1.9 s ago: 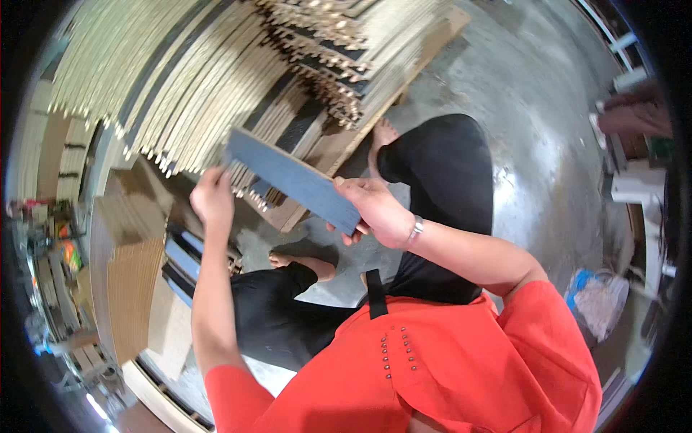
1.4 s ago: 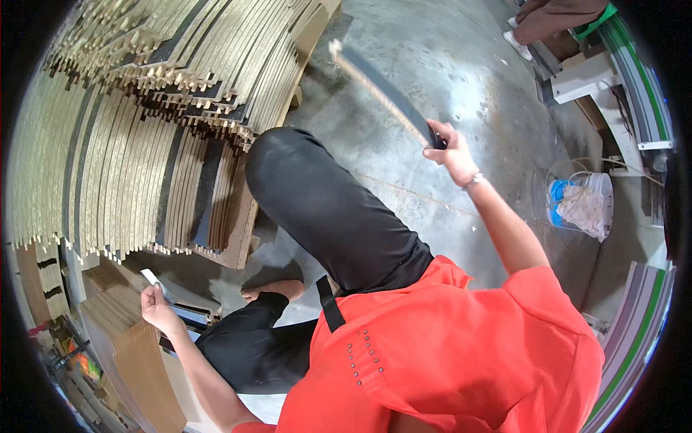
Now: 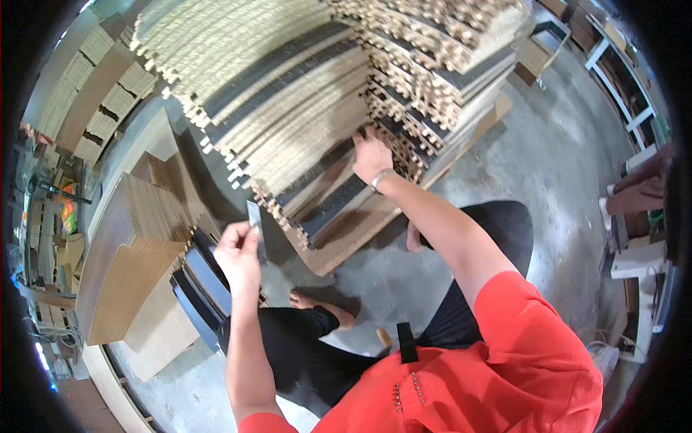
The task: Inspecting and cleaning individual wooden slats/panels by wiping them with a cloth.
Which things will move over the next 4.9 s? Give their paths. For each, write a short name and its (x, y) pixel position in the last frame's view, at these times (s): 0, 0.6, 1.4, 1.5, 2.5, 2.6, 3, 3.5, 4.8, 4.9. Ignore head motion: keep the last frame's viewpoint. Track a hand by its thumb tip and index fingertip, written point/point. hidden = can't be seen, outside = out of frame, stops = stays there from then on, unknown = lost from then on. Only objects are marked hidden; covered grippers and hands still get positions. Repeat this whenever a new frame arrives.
small metal scraper blade: (255, 220) (270, 212) (283, 211) (284, 207) (287, 196) (321, 229) (305, 215) (289, 199) hidden hidden
black wooden slat with dowels: (276, 60) (272, 70) (339, 212) (346, 217) (353, 231) (354, 228) (354, 227) (351, 232) (356, 232) (364, 228)
left hand: (255, 228)/(254, 229) (269, 227)/(264, 227) (280, 224)/(277, 223) (285, 223)/(281, 221) (328, 218)/(328, 220) (362, 247)/(360, 249) (370, 247)/(371, 247) (315, 204)/(314, 206) (315, 185)/(313, 185) (324, 194)/(323, 196)
right hand: (360, 154)/(361, 131) (346, 52)/(327, 30) (387, 254)/(395, 222) (386, 260)/(396, 228) (412, 217)/(379, 242) (414, 215)/(380, 240) (413, 215)/(383, 238) (380, 248)/(376, 246) (397, 230)/(370, 247) (408, 216)/(376, 237)

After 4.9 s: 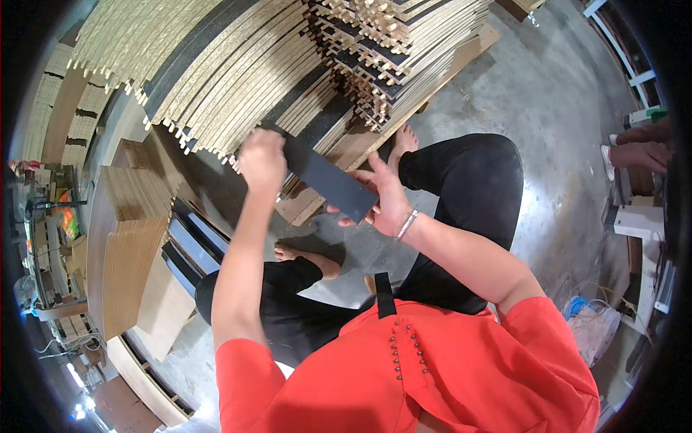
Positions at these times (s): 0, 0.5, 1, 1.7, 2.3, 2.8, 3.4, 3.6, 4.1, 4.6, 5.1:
small metal scraper blade: hidden hidden hidden hidden (307, 157) (259, 168) (215, 180) (212, 192) (218, 198) (224, 200) (226, 203)
black wooden slat with dowels: (321, 174) (318, 168) (320, 174) (318, 168) (319, 172) (311, 155) (487, 186) (466, 196) (462, 191) stops
left hand: (278, 144)/(278, 146) (343, 195)/(342, 196) (287, 145)/(285, 144) (351, 208)/(349, 208) (299, 164)/(296, 164) (222, 178)/(218, 175) (211, 189)/(212, 191) (211, 200)/(212, 201) (218, 209)/(218, 208) (222, 210)/(221, 211) (224, 213)/(222, 214)
right hand: (369, 156)/(337, 182) (382, 144)/(346, 169) (371, 154)/(340, 178) (380, 148)/(352, 171) (342, 196)/(349, 195) (358, 196)/(366, 168) (495, 224)/(503, 214) (484, 230)/(487, 216) (475, 222)/(479, 210) (476, 214)/(477, 207) (463, 211)/(471, 197)

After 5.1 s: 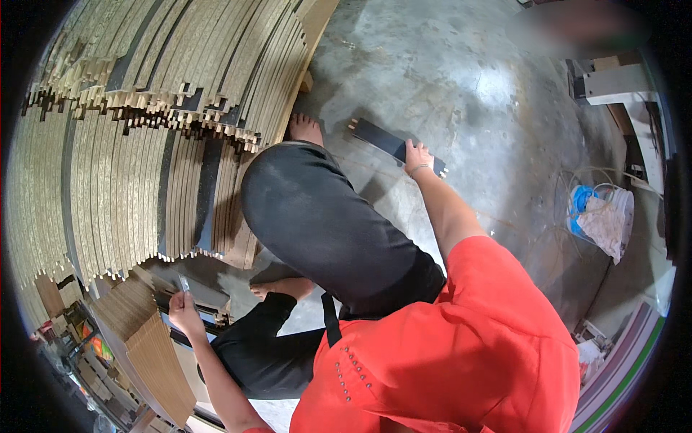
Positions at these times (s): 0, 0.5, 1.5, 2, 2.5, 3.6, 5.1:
small metal scraper blade: (184, 285) (188, 284) (189, 280) (193, 278) (213, 269) (203, 336) (219, 290)
black wooden slat with dowels: (397, 153) (390, 157) (436, 110) (426, 129) (387, 147) (218, 282) (221, 258)
black wooden slat with dowels: (397, 147) (395, 152) (418, 102) (417, 113) (395, 99) (229, 220) (233, 204)
left hand: (186, 294)/(186, 295) (190, 294)/(190, 294) (190, 292)/(188, 291) (193, 288)/(191, 287) (215, 284)/(213, 280) (213, 349)/(208, 333) (226, 301)/(231, 296)
right hand: (408, 164)/(410, 145) (402, 167)/(407, 154) (414, 108)/(411, 106) (443, 105)/(415, 111) (418, 83)/(382, 84) (240, 191)/(207, 201) (250, 182)/(230, 195)

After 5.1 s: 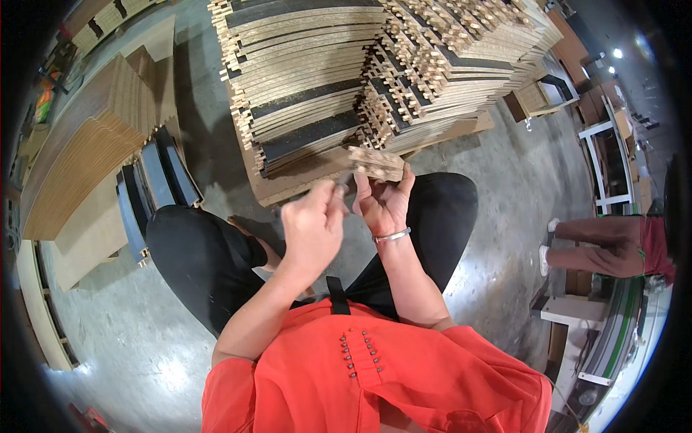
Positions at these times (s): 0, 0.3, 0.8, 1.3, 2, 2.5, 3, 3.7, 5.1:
small metal scraper blade: (342, 182) (341, 182) (262, 192) (272, 200) (268, 198) (254, 152) (257, 147) (240, 143) (276, 104)
black wooden slat with dowels: (376, 171) (375, 175) (523, 203) (445, 227) (414, 254) hidden hidden hidden hidden
black wooden slat with dowels: (378, 159) (375, 162) (512, 190) (451, 224) (418, 252) hidden hidden hidden hidden
black wooden slat with dowels: (303, 8) (303, 8) (303, 8) (303, 8) (303, 8) (303, 8) outside (303, 129) (315, 155)
left hand: (337, 193)/(339, 194) (335, 197)/(335, 200) (263, 201)/(273, 203) (273, 207)/(278, 213) (266, 205)/(270, 209) (249, 162)/(250, 165) (251, 160)/(249, 160) (241, 153)/(246, 151) (277, 107)/(278, 107)
right hand: (408, 164)/(383, 154) (407, 163)/(379, 153) (522, 198)/(514, 187) (438, 238)/(453, 233) (415, 233)/(426, 232) (364, 50)/(363, 21) (354, 24)/(345, 2) (343, 177)/(348, 149) (364, 170)/(333, 180)

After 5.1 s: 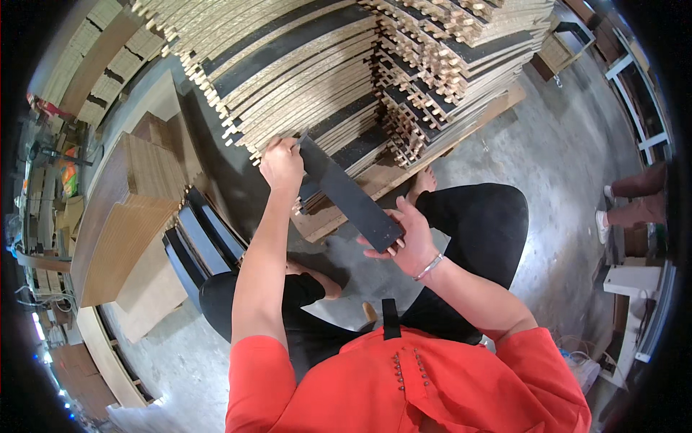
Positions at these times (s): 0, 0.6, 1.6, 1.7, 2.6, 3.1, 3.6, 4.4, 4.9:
small metal scraper blade: (296, 145) hidden (288, 150) (283, 156) hidden hidden (288, 146) (312, 179) (329, 202)
left hand: (298, 148)/(299, 147) (378, 227)/(381, 227) (283, 158)/(282, 159) (275, 167)/(274, 165) (326, 178)/(327, 180) (343, 195)/(344, 198) (290, 150)/(291, 154) (315, 178)/(316, 180) (328, 214)/(329, 215)
right hand: (402, 198)/(373, 214) (420, 190)/(381, 208) (369, 236)/(382, 205) (368, 235)/(379, 207) (390, 215)/(365, 222) (412, 187)/(376, 200) (395, 195)/(370, 210) (397, 195)/(368, 212) (366, 227)/(365, 220)

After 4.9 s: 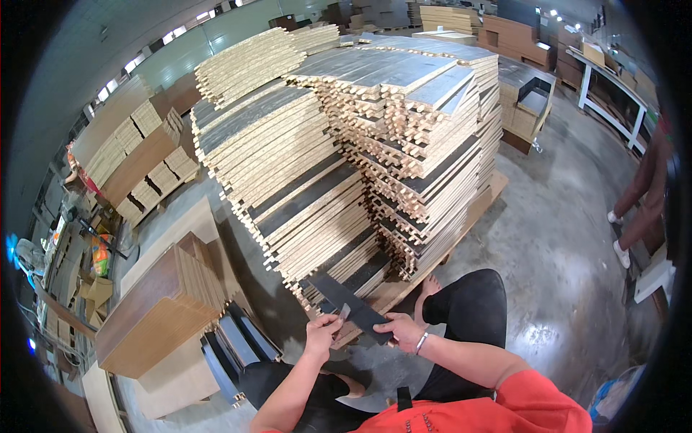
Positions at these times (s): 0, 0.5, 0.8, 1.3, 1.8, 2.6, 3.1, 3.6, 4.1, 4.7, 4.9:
small metal scraper blade: (344, 313) (347, 310) (355, 311) (292, 291) (321, 297) (314, 297) (372, 339) (374, 341) (384, 340) (372, 328) (379, 338)
black wooden slat with dowels: (351, 306) (342, 308) (346, 300) (363, 315) (366, 307) (387, 307) (395, 316) (397, 314) stops
left hand: (344, 322)/(345, 323) (345, 319)/(346, 320) (351, 316)/(349, 315) (295, 298)/(296, 300) (317, 304)/(318, 306) (314, 306)/(321, 302) (362, 344)/(361, 339) (369, 344)/(367, 339) (379, 344)/(373, 344) (367, 333)/(359, 339) (371, 342)/(362, 346)
right hand: (375, 329)/(375, 325) (369, 349)/(379, 326) (376, 338)/(382, 310) (384, 337)/(362, 329) (381, 343)/(360, 324) (387, 312)/(375, 315) (401, 292)/(383, 319) (402, 291)/(390, 322) (398, 303)/(390, 312) stops

